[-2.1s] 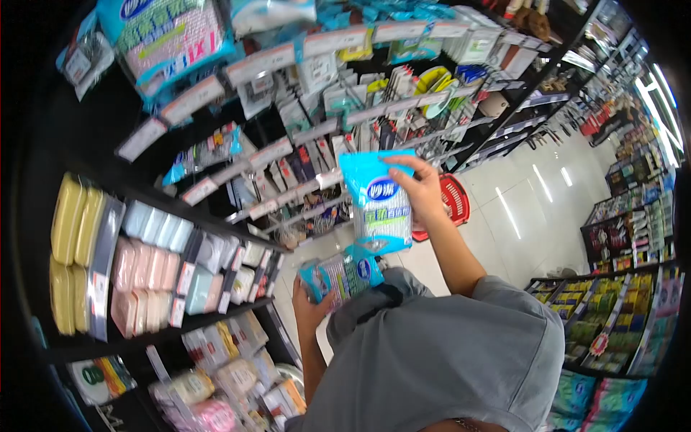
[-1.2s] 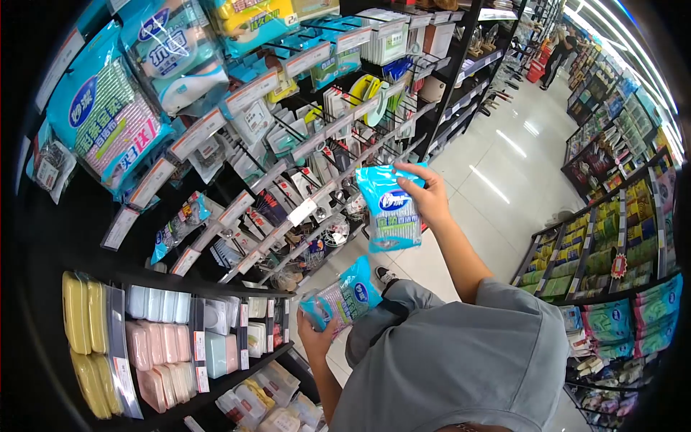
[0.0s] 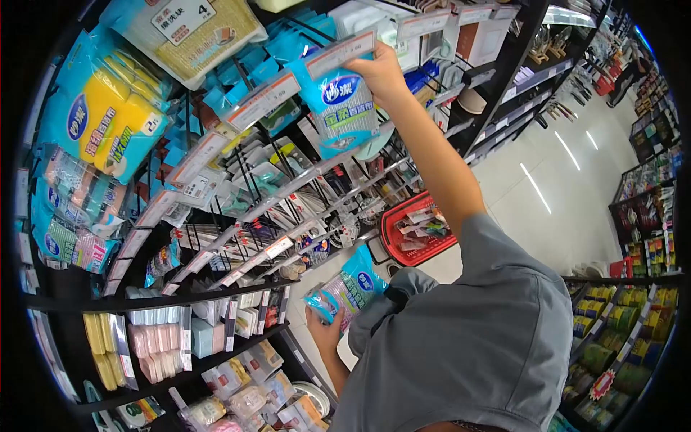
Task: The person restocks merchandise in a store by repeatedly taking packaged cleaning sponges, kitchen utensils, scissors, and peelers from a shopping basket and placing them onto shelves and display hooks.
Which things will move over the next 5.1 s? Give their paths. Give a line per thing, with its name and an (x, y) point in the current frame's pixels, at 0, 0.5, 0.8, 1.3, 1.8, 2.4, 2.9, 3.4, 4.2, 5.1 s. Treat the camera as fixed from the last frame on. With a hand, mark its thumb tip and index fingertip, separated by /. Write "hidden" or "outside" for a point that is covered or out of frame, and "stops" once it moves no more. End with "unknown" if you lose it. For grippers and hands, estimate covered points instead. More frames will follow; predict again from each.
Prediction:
small blue pack of silver scouring pads: (340, 103) (347, 98) (332, 95) (316, 92) stops
large blue pack of striped scouring pads: (347, 288) (348, 285) (344, 287) (321, 283) (295, 266) (336, 284) (371, 281) (313, 310) (207, 335) (226, 329)
steel wool scrubber pack: hidden hidden hidden hidden hidden (301, 300) (300, 302) (279, 296) (166, 318) (46, 256)
left hand: (343, 310)/(321, 298) (341, 308)/(321, 295) (336, 312)/(316, 300) (308, 323)/(285, 312) (297, 316)/(281, 311) (308, 317)/(285, 305) (319, 321)/(314, 319) (267, 315)/(248, 307) (171, 325)/(140, 323) (44, 260)/(35, 272)
right hand: (341, 62)/(341, 46) (349, 54)/(343, 45) (326, 43)/(329, 40) (332, 82)/(347, 51) (330, 273)/(314, 254) (345, 279)/(324, 261) (344, 304)/(319, 292) (324, 317)/(290, 294) (208, 352)/(180, 325) (225, 347)/(207, 314)

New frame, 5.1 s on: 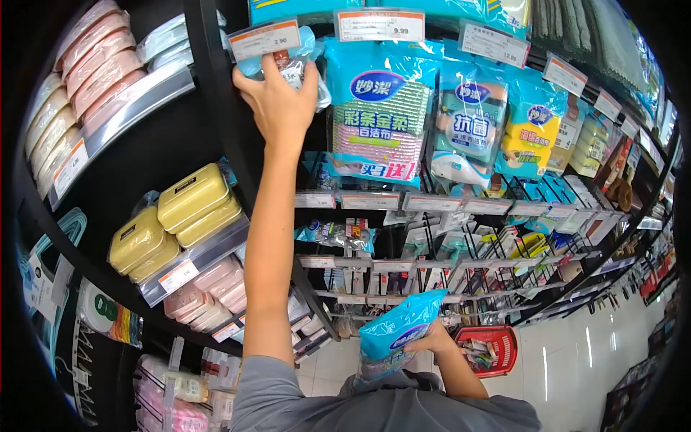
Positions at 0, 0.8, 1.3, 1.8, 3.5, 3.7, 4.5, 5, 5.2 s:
large blue pack of striped scouring pads: (397, 337) (413, 263) (393, 169) (372, 117) (360, 148) stops
steel wool scrubber pack: (287, 71) (268, 89) stops
left hand: (311, 67)/(267, 49) (422, 246)/(403, 206) (387, 121)/(382, 95) (359, 71)/(342, 43) (323, 410)/(318, 410) (370, 389)/(368, 392) (464, 373)/(461, 371) (456, 369)/(463, 361) (456, 368)/(463, 365)
right hand: (403, 351)/(402, 311) (429, 286)/(442, 244) (456, 120)/(448, 105) (414, 65)/(412, 46) (453, 427)/(452, 429) (477, 414)/(476, 412) outside outside outside

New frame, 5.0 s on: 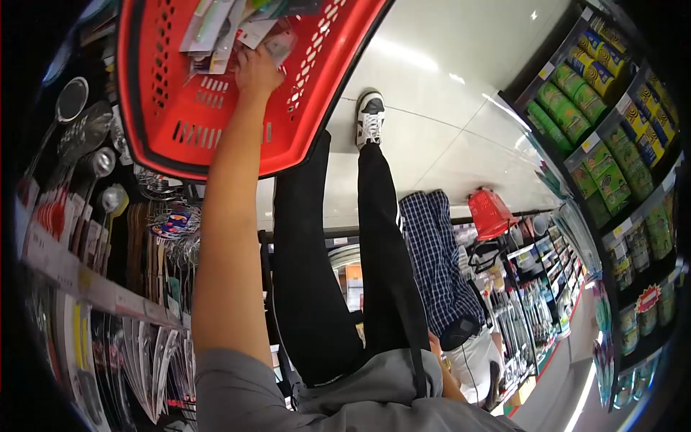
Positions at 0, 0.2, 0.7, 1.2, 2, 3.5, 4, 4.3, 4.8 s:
white and green pack of filter bags: hidden hidden hidden hidden (271, 147) outside outside outside outside
left hand: (275, 69)/(257, 44) (275, 54)/(274, 26) (272, 41)/(268, 27) (276, 42)/(270, 29) (240, 144)/(224, 140) outside outside outside outside
right hand: (420, 338)/(417, 336) (421, 344)/(418, 343) (420, 335)/(416, 334) (419, 333)/(416, 333) (437, 303)/(434, 301) outside outside outside outside

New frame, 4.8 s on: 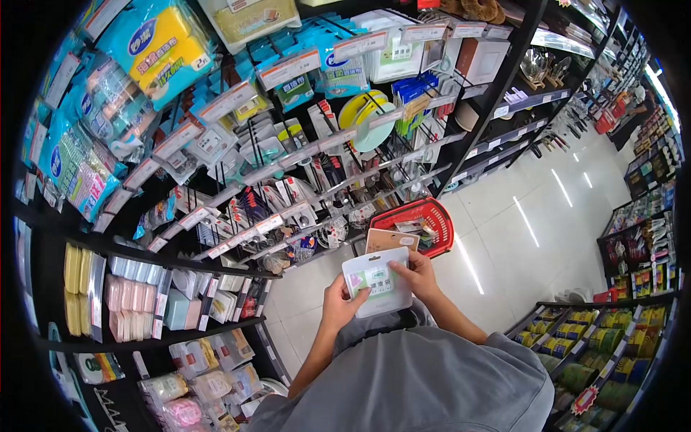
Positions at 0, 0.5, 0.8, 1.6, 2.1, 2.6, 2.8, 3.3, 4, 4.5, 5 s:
white and green pack of filter bags: (378, 283) (383, 267) (399, 232) (404, 71) (397, 68) (394, 63) (394, 63) (394, 63) (394, 63) hidden hidden
brown card pack with black scraper: (392, 243) (398, 232) (412, 191) (423, 30) (418, 34) (465, 83) (465, 68) (457, 59) hidden hidden hidden
left hand: (368, 287)/(362, 276) (371, 247)/(368, 245) (387, 207)/(384, 203) (402, 43)/(396, 39) (392, 42)/(386, 41) (429, 73)/(407, 57) (461, 73)/(446, 50) (454, 58)/(443, 40) (405, 234)/(396, 228) (436, 360)/(438, 360) (436, 389)/(440, 388)
right hand: (391, 266)/(388, 259) (396, 253)/(394, 249) (410, 211)/(409, 209) (428, 46)/(422, 49) (424, 50)/(421, 52) (469, 71)/(475, 86) (464, 60)/(470, 71) (459, 44)/(459, 50) (471, 143)/(472, 142) (505, 283)/(505, 281) (504, 303)/(502, 301)

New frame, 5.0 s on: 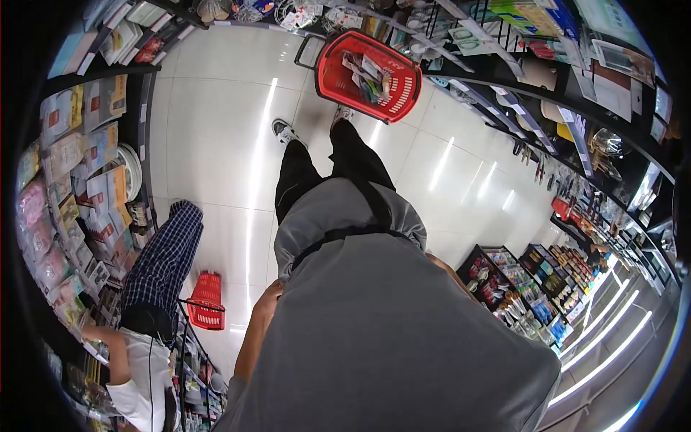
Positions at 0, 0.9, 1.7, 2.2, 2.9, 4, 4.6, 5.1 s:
green knife on white card: hidden hidden hidden hidden hidden (255, 97) (236, 187) (263, 197)
blister pack with green-capped pot brush: hidden hidden hidden hidden (360, 62) (379, 104) (406, 145) (372, 147)
left hand: (281, 260)/(285, 260) (313, 243)/(305, 237) (335, 246)/(331, 247) (321, 236)/(318, 237) (322, 245)/(318, 240) (234, 100)/(222, 87) (195, 140)/(292, 69) (211, 182)/(270, 104)
right hand: (405, 232)/(404, 228) (379, 102)/(385, 100) (340, 81)/(336, 75) (337, 63)/(338, 57) (371, 58)/(372, 54) (410, 118)/(412, 103) (441, 128)/(445, 102) (409, 131)/(419, 104)

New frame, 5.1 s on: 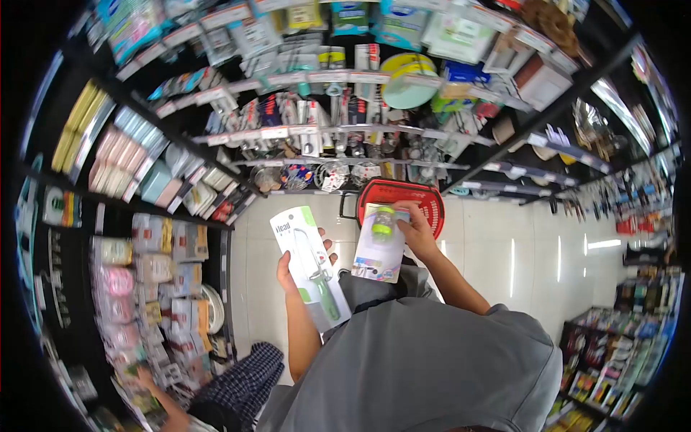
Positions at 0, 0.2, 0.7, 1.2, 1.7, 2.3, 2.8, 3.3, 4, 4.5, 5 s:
green knife on white card: (311, 268) (332, 252) (391, 225) (434, 189) (450, 198) (423, 162) (426, 136) hidden hidden hidden hidden
blister pack with green-capped pot brush: (380, 242) (388, 241) (421, 215) (449, 191) (457, 211) (464, 228) (460, 237) (466, 238) (434, 160) (437, 153) outside
left hand: (282, 253)/(309, 222) (317, 228)/(330, 215) (388, 205)/(388, 198) (430, 178)/(428, 169) (447, 183)/(446, 181) (417, 148)/(416, 147) (422, 130)/(422, 130) (412, 130)/(411, 130) (414, 167)/(411, 164) (431, 136)/(426, 132) outside
right hand: (400, 224)/(396, 204) (409, 224)/(407, 212) (436, 212)/(430, 209) (458, 193)/(452, 192) (462, 191)/(461, 193) (472, 227)/(470, 228) (470, 235)/(467, 238) (476, 236)/(474, 239) (475, 175)/(469, 176) (441, 147)/(438, 139) outside

